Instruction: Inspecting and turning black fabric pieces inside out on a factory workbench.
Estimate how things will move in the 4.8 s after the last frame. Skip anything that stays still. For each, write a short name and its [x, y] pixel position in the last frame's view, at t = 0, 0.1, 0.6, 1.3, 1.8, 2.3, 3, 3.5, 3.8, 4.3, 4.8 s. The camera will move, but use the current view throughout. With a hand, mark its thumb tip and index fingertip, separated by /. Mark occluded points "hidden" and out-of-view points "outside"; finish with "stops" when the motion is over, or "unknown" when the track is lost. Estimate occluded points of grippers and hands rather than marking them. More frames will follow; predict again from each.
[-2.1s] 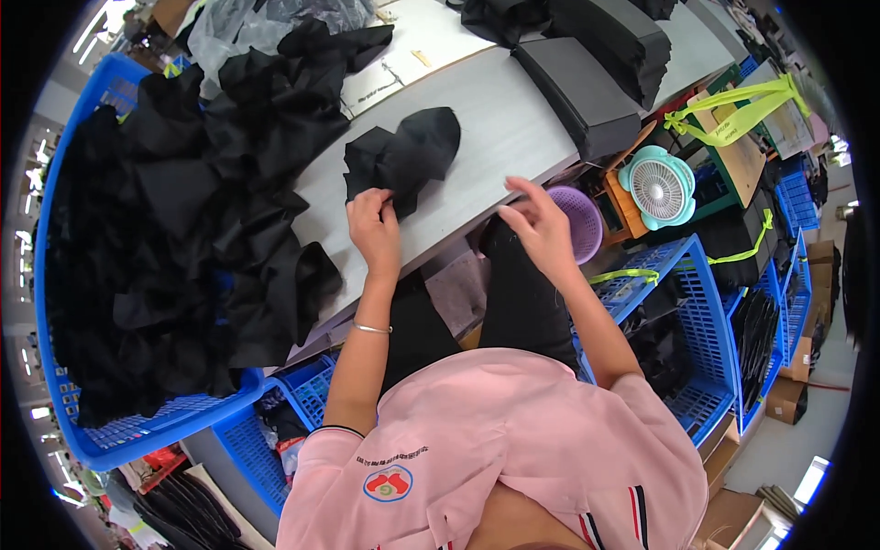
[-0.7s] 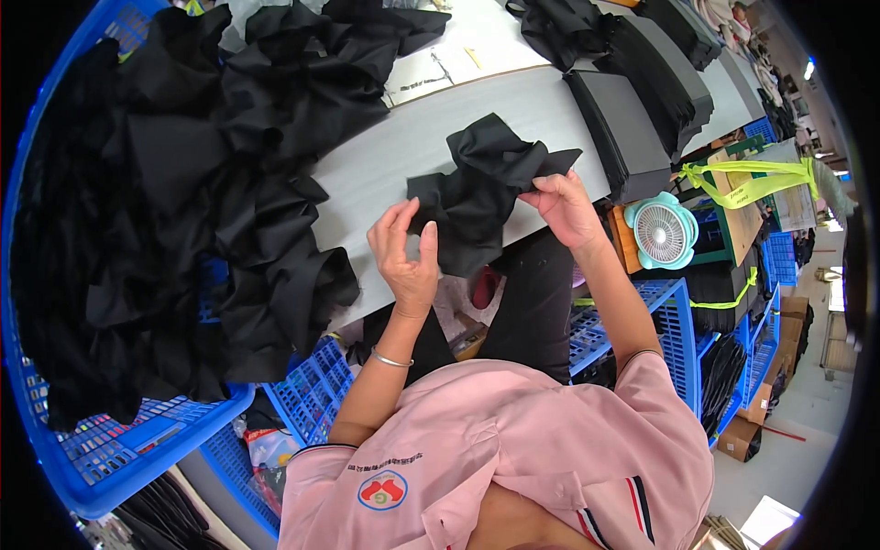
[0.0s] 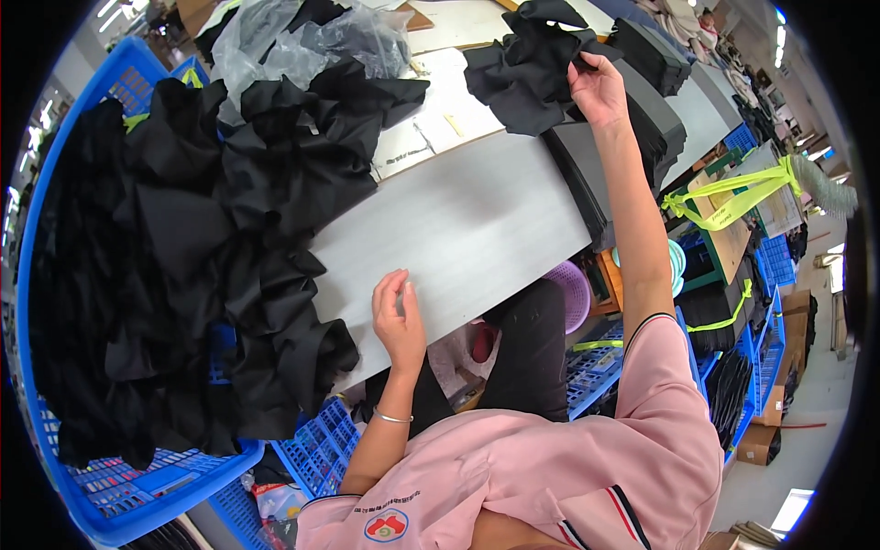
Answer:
black fabric sleeve with loop: [378, 96] [378, 96] [378, 96] [449, 204] [522, 262] [562, 313] [563, 373] [572, 387] [558, 294] [480, 299] [448, 335]
black fabric sleeve: hidden hidden hidden [379, 137] [401, 143] stops
left hand: [406, 287]/[404, 275] [406, 289]/[404, 278] [418, 287]/[418, 277] [415, 284]/[410, 274] [513, 336]/[529, 287] [520, 341]/[544, 320] [542, 354]/[534, 330] [494, 303]/[473, 279] [552, 393]/[548, 363] [428, 256]/[431, 248] [394, 270]/[394, 268]
right hand: [584, 53]/[582, 50] [578, 45]/[578, 43] [459, 112]/[456, 100] [499, 193]/[506, 187] [541, 298]/[552, 292] [515, 340]/[515, 323] [526, 263]/[503, 249] [559, 339]/[564, 319] [533, 248]/[539, 243] [446, 312]/[448, 284] [477, 385]/[514, 345]

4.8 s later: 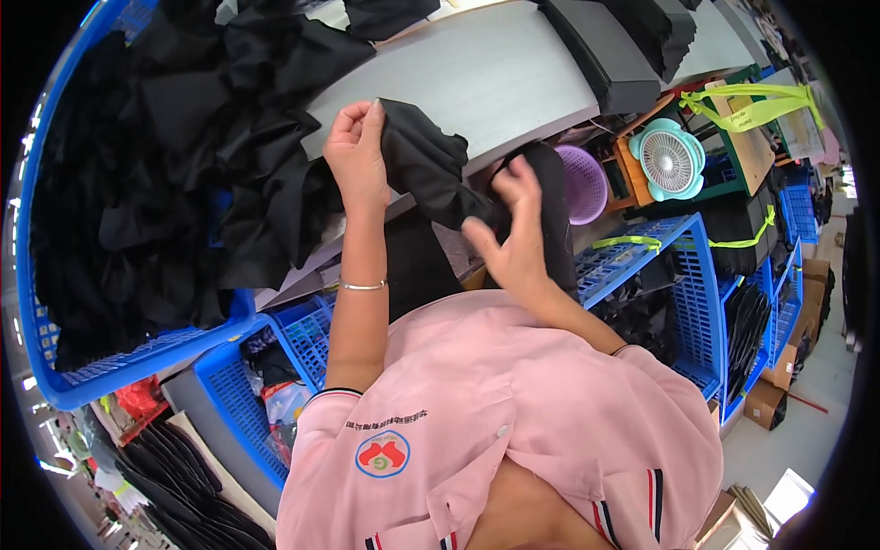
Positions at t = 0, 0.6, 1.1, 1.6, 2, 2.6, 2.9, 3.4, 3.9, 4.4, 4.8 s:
black fabric sleeve with loop: [433, 168] [447, 226] [508, 272] [411, 203] [443, 187] [437, 194] [452, 204] [433, 206] [449, 108] [458, 95] [449, 97]
left hand: [374, 105]/[375, 105] [397, 146]/[415, 150] [493, 252]/[506, 230] [448, 167]/[414, 119] [451, 232]/[443, 197] [394, 191]/[434, 169] [413, 202]/[451, 188] [397, 187]/[436, 183] [425, 143]/[432, 125] [443, 135]/[433, 121] [389, 124]/[389, 114]
right hand: [468, 224]/[505, 176] [503, 178]/[487, 175] [432, 204]/[431, 215] [488, 179]/[481, 175] [496, 105]/[476, 112] [480, 157]/[469, 121] [499, 163]/[496, 161] [498, 193]/[495, 182] [492, 61]/[494, 60] [511, 47]/[505, 44] [507, 140]/[506, 135]

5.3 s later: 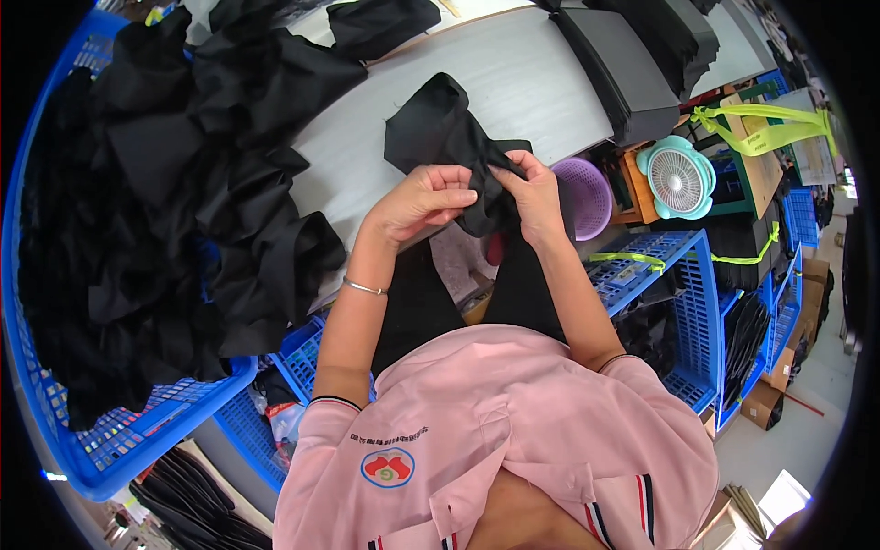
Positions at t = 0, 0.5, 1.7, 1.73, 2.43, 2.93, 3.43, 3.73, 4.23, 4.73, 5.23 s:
black fabric sleeve with loop: [454, 148] [469, 152] [455, 110] [455, 109] [460, 111] [453, 123] [453, 123] [453, 123] [453, 123] [469, 87] [514, 165]
dark gray stiff insert panel: [623, 59] [623, 59] [623, 59] [623, 59] [623, 59] [625, 60] [542, 239] [529, 236] [500, 241] [507, 200] hidden
left hand: [470, 190]/[474, 188] [502, 212]/[494, 189] [434, 157]/[411, 130] [426, 159]/[403, 130] [444, 119]/[436, 101] [523, 204]/[531, 190] [535, 239]/[570, 225] [540, 249]/[563, 243] [425, 187]/[413, 166] [447, 179]/[470, 137] [500, 261]/[550, 250]
right hand: [492, 169]/[495, 160] [499, 169]/[515, 164] [498, 161]/[516, 132] [498, 165]/[513, 133] [609, 84]/[627, 76] [616, 101]/[618, 101] [562, 287]/[559, 276] [562, 283]/[570, 281] [535, 279]/[527, 258] [537, 245]/[533, 210] [534, 233]/[527, 218]

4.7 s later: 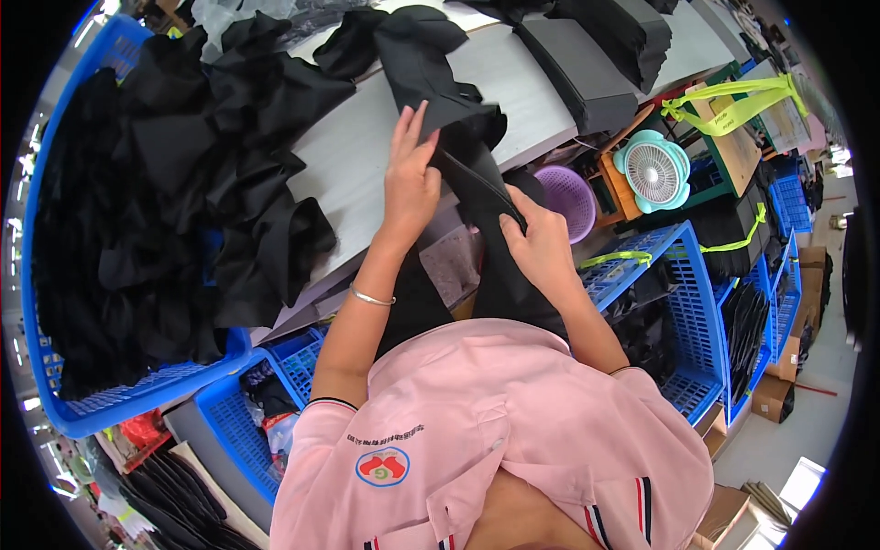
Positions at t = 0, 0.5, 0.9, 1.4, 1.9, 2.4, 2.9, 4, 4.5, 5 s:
black fabric sleeve with loop: [433, 85] [476, 146] [496, 143] [507, 154] [494, 155] [439, 150] [437, 146] [436, 200] [454, 233] [446, 191]
left hand: [423, 168]/[439, 130] [473, 237]/[517, 219] [464, 257]/[452, 203] [473, 226]/[483, 179] [487, 235]/[487, 182] [405, 235]/[410, 215] [458, 238]/[458, 222] [406, 215]/[415, 203] [405, 245]/[411, 228] [395, 184]/[406, 176]
right hand: [507, 220]/[501, 189] [506, 214]/[499, 201] [513, 171]/[501, 159] [525, 175]/[502, 163] [516, 179]/[496, 174] [445, 204]/[428, 184] [443, 228]/[442, 224] [445, 281]/[456, 284] [488, 225]/[472, 221] [542, 165]/[516, 152]

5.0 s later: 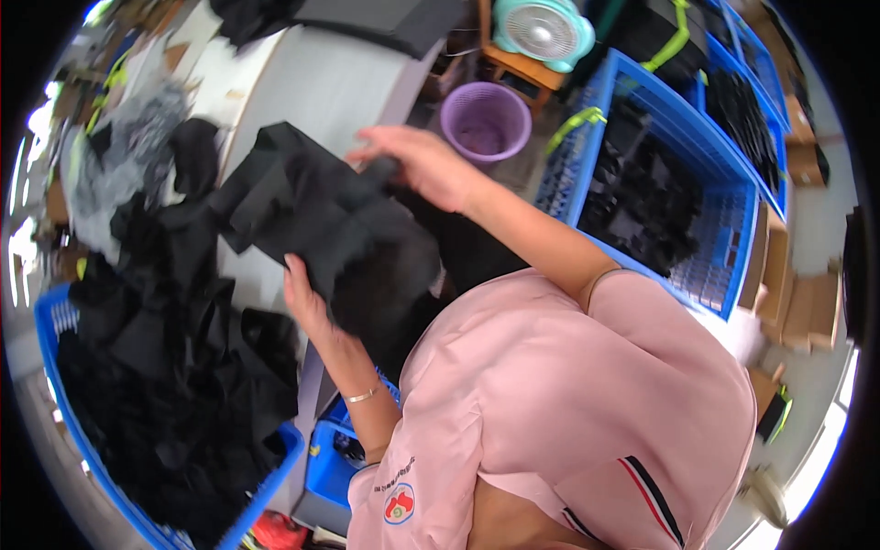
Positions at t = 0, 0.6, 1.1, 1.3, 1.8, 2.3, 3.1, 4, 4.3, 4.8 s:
black fabric sleeve with loop: [327, 227] [306, 214] [342, 236] [371, 247] [381, 253] [340, 229] [311, 219] [328, 198] [387, 195] [670, 221]
left hand: [287, 255]/[298, 234] [310, 219]/[290, 196] [310, 262]/[305, 249] [334, 269]/[335, 254] [363, 274]/[369, 260] [329, 256]/[326, 268] [314, 220]/[297, 200] [343, 188]/[295, 171] [315, 215]/[284, 203] [272, 250]/[268, 241]
right hand: [378, 137]/[360, 139] [365, 205]/[358, 200] [430, 212]/[410, 206] [382, 201]/[374, 188] [396, 217]/[386, 211] [371, 209]/[355, 179] [322, 216]/[303, 206] [382, 212]/[382, 203] [443, 208]/[440, 205] [671, 247]/[675, 250]

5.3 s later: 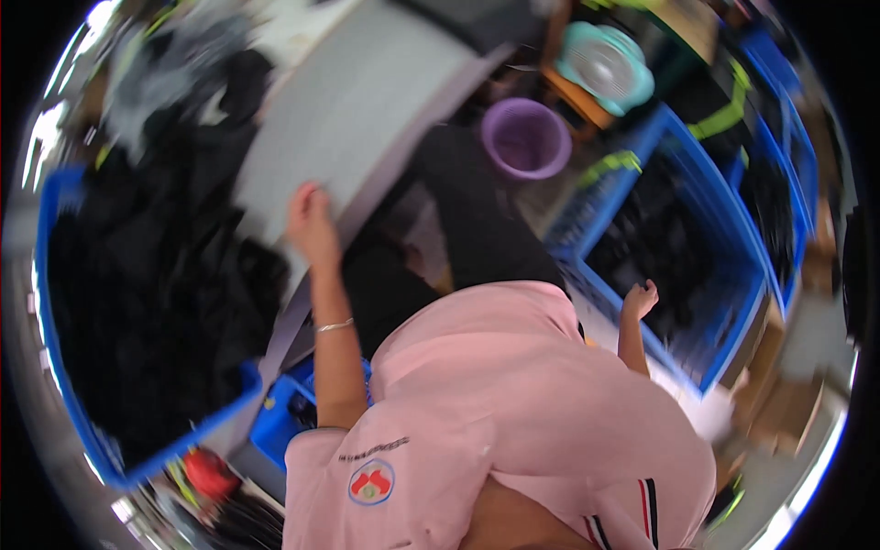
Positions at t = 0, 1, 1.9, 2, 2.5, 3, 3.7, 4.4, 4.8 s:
black fabric sleeve: [245, 82] [289, 64] [332, 145] [346, 167] [401, 198] [412, 210] [354, 164] [360, 204] [360, 241]
left hand: [319, 195]/[315, 186] [334, 212]/[334, 202] [361, 164]/[364, 144] [399, 188]/[401, 163] [378, 207]/[333, 174] [346, 185]/[347, 188] [318, 175]/[330, 169] [326, 171]/[330, 181] [290, 200]/[320, 197]
right hand: [638, 284]/[648, 280] [308, 85]/[301, 75] [395, 181]/[392, 177] [392, 189]/[390, 185] [351, 150]/[357, 121] [342, 193]/[334, 170] [329, 167]/[319, 153] [368, 173]/[368, 128] [377, 192]/[357, 194]

